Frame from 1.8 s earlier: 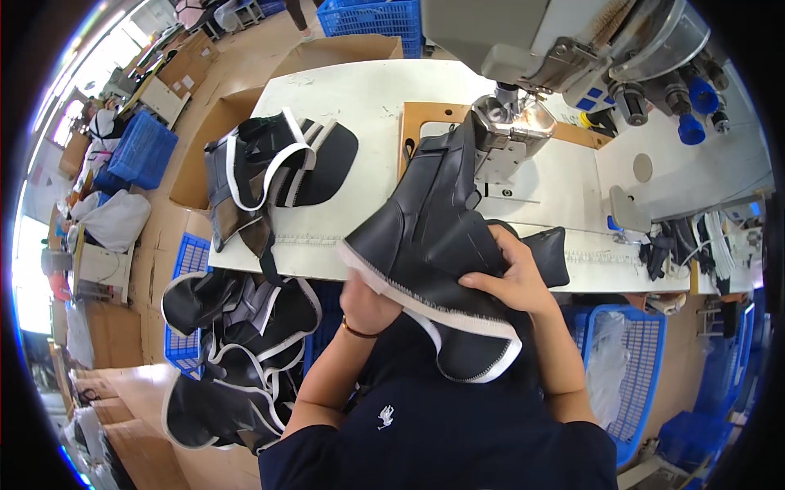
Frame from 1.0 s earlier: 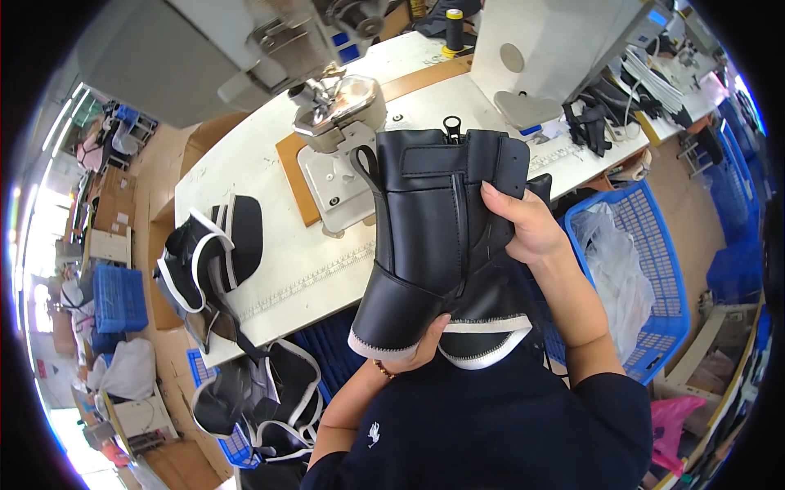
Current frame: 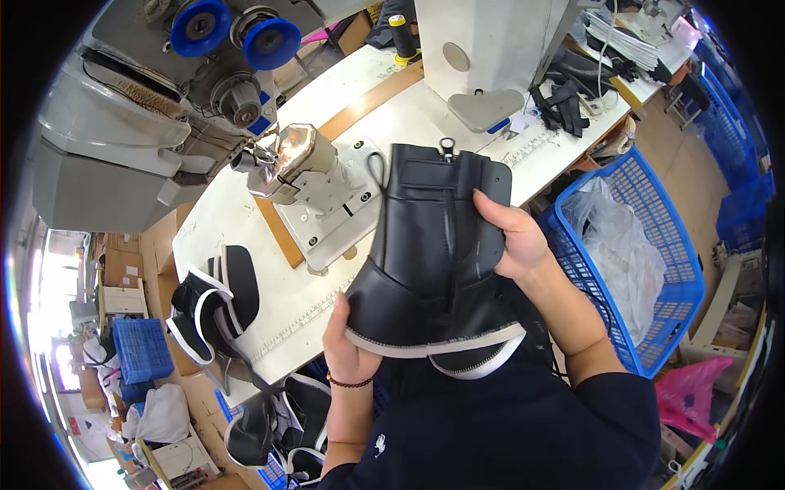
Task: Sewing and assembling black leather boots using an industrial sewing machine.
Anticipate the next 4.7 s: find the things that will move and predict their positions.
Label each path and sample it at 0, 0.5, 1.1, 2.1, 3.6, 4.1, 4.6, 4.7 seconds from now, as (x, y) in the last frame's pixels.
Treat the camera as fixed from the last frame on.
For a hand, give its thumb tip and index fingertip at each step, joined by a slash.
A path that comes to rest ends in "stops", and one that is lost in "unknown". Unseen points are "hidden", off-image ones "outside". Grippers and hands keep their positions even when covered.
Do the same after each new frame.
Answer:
black leather boot upper with white trim: (432, 257) (437, 251) (448, 240) (445, 247) (437, 235) (435, 236) (379, 270) (331, 288)
left hand: (338, 297)/(369, 277) (349, 282)/(371, 261) unknown
right hand: (489, 193)/(451, 188) (495, 193)/(453, 194) (502, 190)/(463, 187) (489, 187)/(453, 186) (492, 165)/(457, 164) (484, 163)/(452, 162) (478, 348)/(433, 248) (460, 365)/(402, 309)

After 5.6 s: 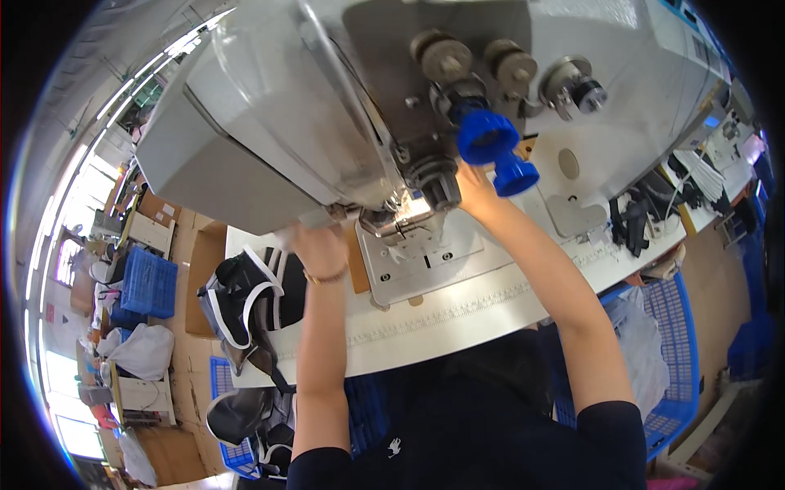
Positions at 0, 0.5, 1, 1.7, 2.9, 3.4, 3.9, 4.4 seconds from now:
black leather boot upper with white trim: (360, 294) (334, 269) (341, 274) (309, 263) (321, 262) (323, 258) (323, 257) (323, 251)
small metal thread snips: hidden hidden hidden (587, 244) (412, 228) stops
left hand: (320, 204)/(304, 186) (376, 257)/(399, 273) (401, 296)/(443, 312) (420, 243)/(387, 271) (403, 241)/(400, 256) (404, 242)/(398, 260) (403, 241)/(401, 255) (400, 240)/(396, 259)
right hand: (428, 168)/(425, 145) (430, 167)/(427, 134) (482, 236)/(478, 201) (602, 245)/(597, 234) (436, 244)/(458, 238) (434, 241)/(448, 242) (456, 240)/(455, 240) (453, 240)/(450, 238)

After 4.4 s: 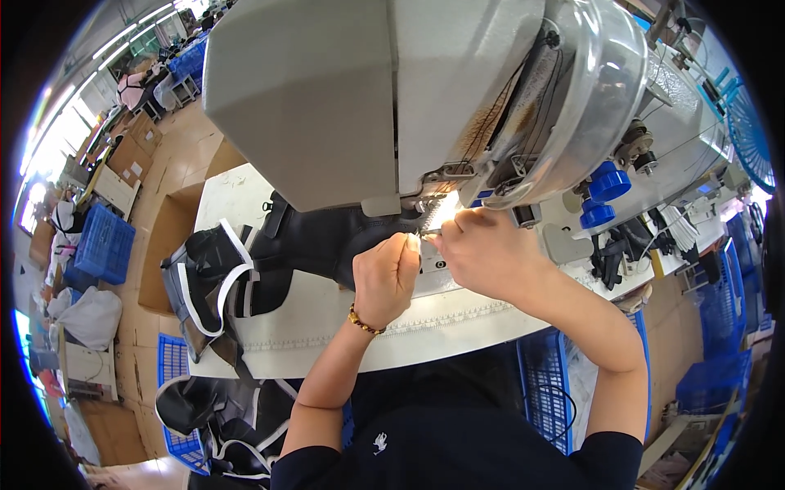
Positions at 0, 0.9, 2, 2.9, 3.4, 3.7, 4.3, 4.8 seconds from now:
small metal thread snips: (434, 233) (435, 232) (425, 231) (421, 226) (420, 225) (419, 225) (417, 226) (417, 239)
left hand: (414, 241)/(406, 259) (408, 244)/(403, 263) (401, 248)/(399, 269) (399, 244)/(399, 269) (387, 244)/(396, 274) (389, 244)/(397, 273) (374, 247)/(392, 272) (368, 248)/(390, 268)
right hand: (464, 249)/(461, 246) (451, 247)/(462, 241) (433, 243)/(460, 241) (430, 239)/(455, 242) (427, 237)/(454, 238) (434, 240)/(447, 239) (426, 241)/(451, 238) (424, 250)/(451, 254)

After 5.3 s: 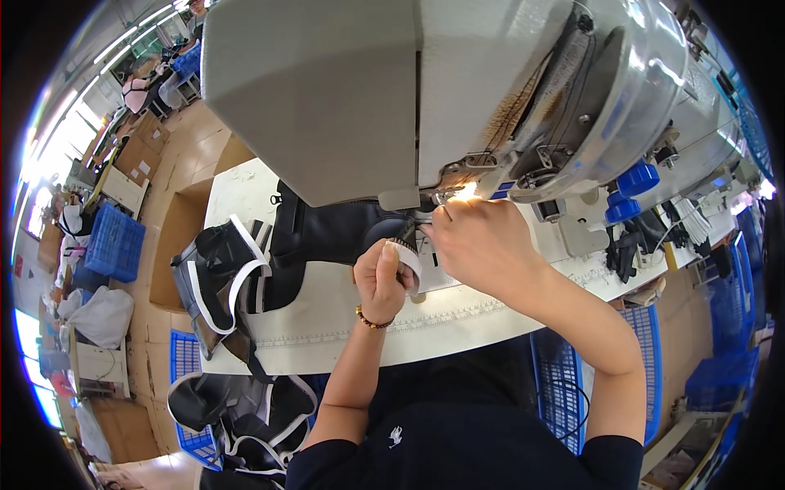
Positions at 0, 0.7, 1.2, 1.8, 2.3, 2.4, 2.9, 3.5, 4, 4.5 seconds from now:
small metal thread snips: (424, 217) (423, 215) (420, 219) (420, 222) (425, 220) (433, 240) (433, 244) (417, 220) stops
left hand: (384, 245)/(407, 265) (379, 246)/(402, 268) (379, 249)/(401, 271) (368, 259)/(392, 276) (366, 261)/(386, 282) (369, 258)/(389, 278) (413, 228)/(398, 264) (405, 237)/(398, 256) (400, 245)/(393, 266) (399, 245)/(392, 266)
right hand: (443, 234)/(457, 233) (452, 234)/(459, 234) (439, 231)/(454, 230) (432, 235)/(455, 233) (440, 243)/(455, 238) (439, 254)/(457, 239) (444, 264)/(450, 235) (429, 233)/(439, 212) (425, 233)/(455, 231) (426, 233)/(447, 231)

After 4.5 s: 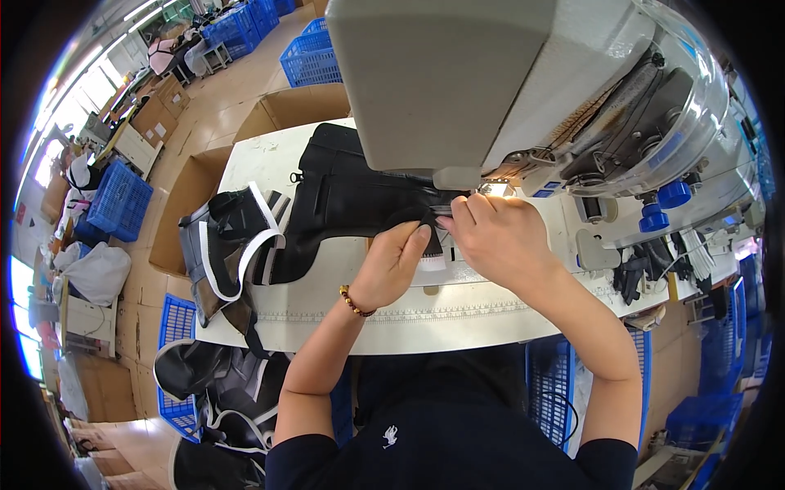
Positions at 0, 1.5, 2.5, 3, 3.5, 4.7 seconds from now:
small metal thread snips: (444, 209) (441, 216) (430, 222) (433, 228) (424, 225) (465, 253)
left hand: (426, 231)/(415, 251) (401, 248)/(420, 250) (393, 256)/(418, 250) (384, 264)/(409, 263) (390, 261)/(413, 265) (421, 223)/(426, 258)
right hand: (455, 224)/(476, 224) (452, 227)/(478, 228) (443, 236)/(463, 228) (447, 239)/(469, 235) (438, 237)/(458, 231) (459, 264)/(479, 239)

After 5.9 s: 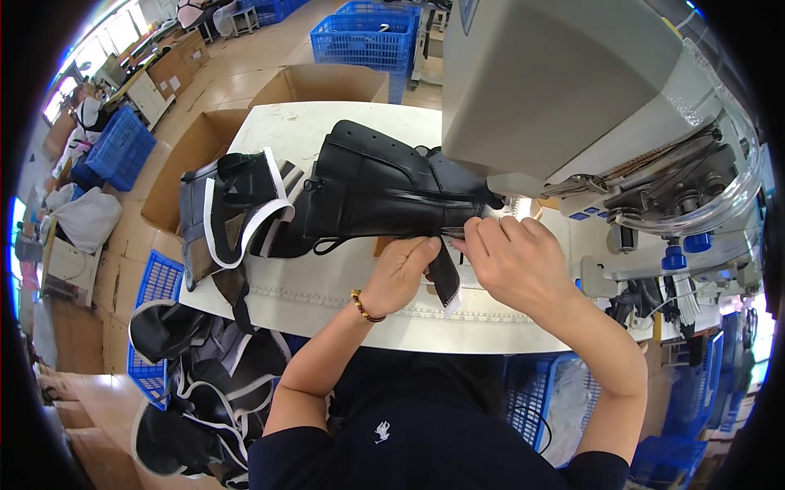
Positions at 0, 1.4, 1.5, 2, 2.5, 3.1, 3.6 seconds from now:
black leather boot upper with white trim: (386, 194) (383, 198) (385, 202) (389, 205) (423, 215) (478, 229) (463, 199)
small metal thread snips: (454, 233) (447, 237) (449, 241) (558, 236) (559, 246) (561, 261) (498, 301)
left hand: (436, 241)/(435, 267) (426, 249)/(426, 274) (418, 253)/(420, 274) (390, 252)/(403, 271) (410, 206)/(403, 195) (411, 208)/(398, 195) (485, 219)/(460, 233)
right hand: (476, 239)/(493, 245) (468, 245)/(488, 254) (470, 249)/(490, 257) (552, 224)/(550, 220) (550, 182)/(542, 182) (549, 244)/(551, 232) (488, 297)/(504, 259)

